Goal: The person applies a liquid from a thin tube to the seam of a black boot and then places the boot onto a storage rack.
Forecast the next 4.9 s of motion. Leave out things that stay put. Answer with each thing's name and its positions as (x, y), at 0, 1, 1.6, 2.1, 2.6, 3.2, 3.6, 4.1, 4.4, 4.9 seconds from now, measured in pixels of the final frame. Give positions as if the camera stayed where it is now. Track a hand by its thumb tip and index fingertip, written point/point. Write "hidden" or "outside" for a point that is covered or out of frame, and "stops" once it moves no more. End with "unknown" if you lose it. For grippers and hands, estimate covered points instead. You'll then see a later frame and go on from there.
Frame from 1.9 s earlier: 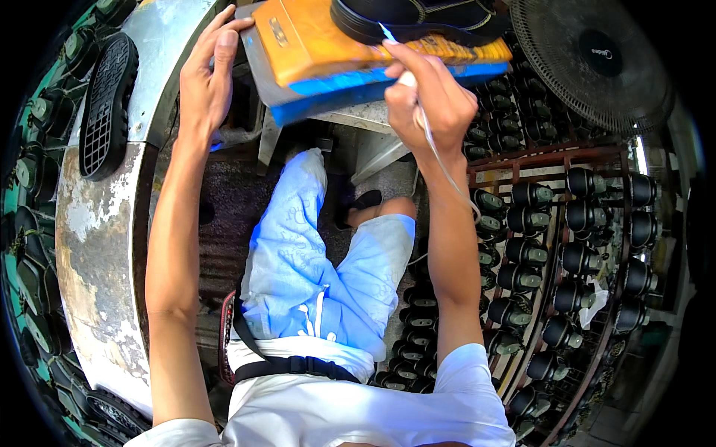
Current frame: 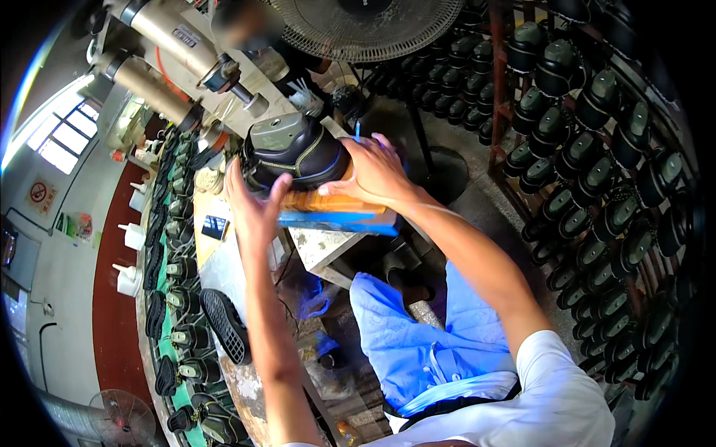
thin tube applicator pen: (358, 134) hidden hidden hidden hidden hidden hidden hidden (365, 114) hidden
black boot on green last: (293, 151) (554, 276) (627, 317) (637, 261) (637, 261) (637, 261) (637, 261) (637, 261) hidden hidden
black boot on green last: hidden hidden (644, 261) (644, 261) (618, 243) (603, 259) (553, 261) (345, 280) (223, 191) (274, 158)
black boot on green last: hidden hidden (580, 182) (580, 182) (580, 182) (597, 194) (601, 178) (601, 178) hidden hidden
black rubber sole: (293, 184) (293, 184) (293, 184) (293, 184) (293, 184) (293, 184) (293, 184) (293, 184) (301, 163) (306, 183)
left hand: (283, 178)/(239, 159) (477, 292)/(481, 226) (586, 307)/(612, 297) (528, 262)/(540, 247) (532, 271)/(542, 258) (591, 216)/(581, 179) (505, 249)/(541, 192) (284, 291)/(229, 250) (237, 247)/(189, 221) (272, 202)/(242, 164)
right hand: (326, 192)/(341, 145) (555, 256)/(512, 267) (594, 362)/(589, 355) (614, 257)/(588, 256) (599, 270)/(588, 261) (575, 304)/(568, 298) (545, 333)/(549, 304) (395, 240)/(382, 215) (336, 161)/(345, 123) (345, 159)/(338, 128)

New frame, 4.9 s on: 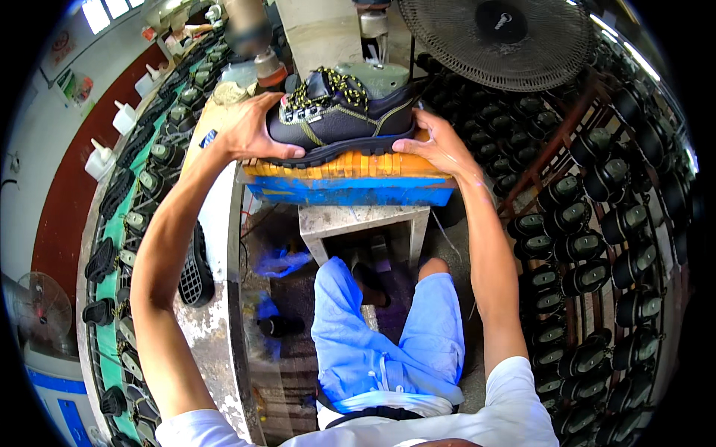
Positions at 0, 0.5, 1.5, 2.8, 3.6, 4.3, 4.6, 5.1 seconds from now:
thin tube applicator pen: hidden hidden hidden hidden (441, 238) (374, 222) (345, 185) (414, 162)
orange and blue turntable block: (349, 177) (349, 177) (349, 177) (349, 177) (367, 190) (339, 206) (343, 181) (352, 170)
black boot on green last: (345, 112) (335, 111) (331, 114) (326, 125) (367, 183) (285, 235) (295, 185) (340, 136)
black rubber sole: (341, 151) (342, 150) (346, 152) (335, 153) (374, 188) (341, 204) (326, 165) (340, 138)
left hand: (298, 153)/(280, 97) (296, 155)/(280, 100) (309, 114)/(283, 110) (266, 163)/(265, 113) (432, 254)/(433, 222) (335, 255)/(340, 245) (267, 209)/(250, 196) (275, 169)/(240, 144)
right hand: (392, 147)/(396, 113) (389, 145)/(393, 111) (397, 143)/(401, 114) (436, 109)/(436, 93) (444, 243)/(428, 223) (388, 228)/(367, 219) (343, 187)/(328, 177) (418, 161)/(401, 151)

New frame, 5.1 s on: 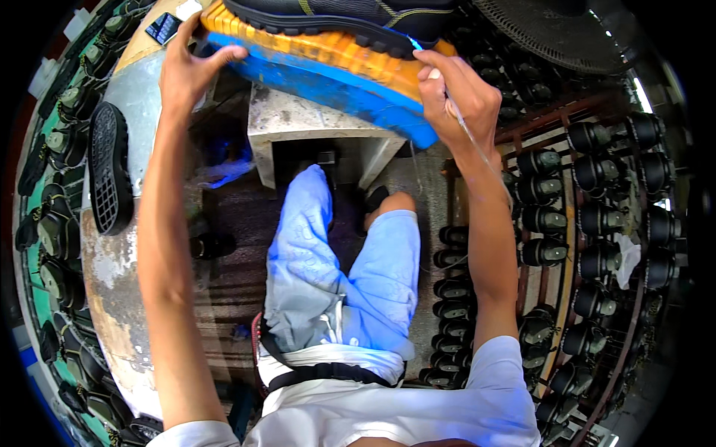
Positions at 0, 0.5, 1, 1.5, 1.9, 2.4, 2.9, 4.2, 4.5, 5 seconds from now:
thin tube applicator pen: (434, 72) (389, 97) (368, 48) (469, 83) (551, 122) (465, 77) hidden hidden hidden hidden
orange and blue turntable block: (330, 69) (329, 93) (348, 68) (344, 70) (342, 66) (355, 80) (364, 68) (364, 68) (364, 68) (386, 60)
black boot on green last: (347, 13) (342, 31) (381, 19) (377, 19) (367, 5) (389, 5) outside (533, 294) stops
black rubber sole: (330, 28) (337, 64) (373, 34) (374, 35) (359, 39) (363, 56) (353, 14) stops
left hand: (238, 48)/(201, 16) (253, 131)/(256, 119) (206, 60)/(214, 47) (201, 35)/(224, 25) (209, 27)/(217, 17) (304, 112)/(294, 73) (360, 2)/outside (520, 206)/(551, 197) (474, 124)/(485, 111) (475, 142)/(482, 125)
right hand: (438, 73)/(421, 54) (392, 105)/(372, 79) (371, 53)/(353, 33) (468, 88)/(460, 68) (572, 137)/(556, 96) (437, 74)/(433, 55) (384, 47)/(416, 20) (521, 302)/(511, 287) (510, 249)/(486, 236) (509, 218)/(499, 209)

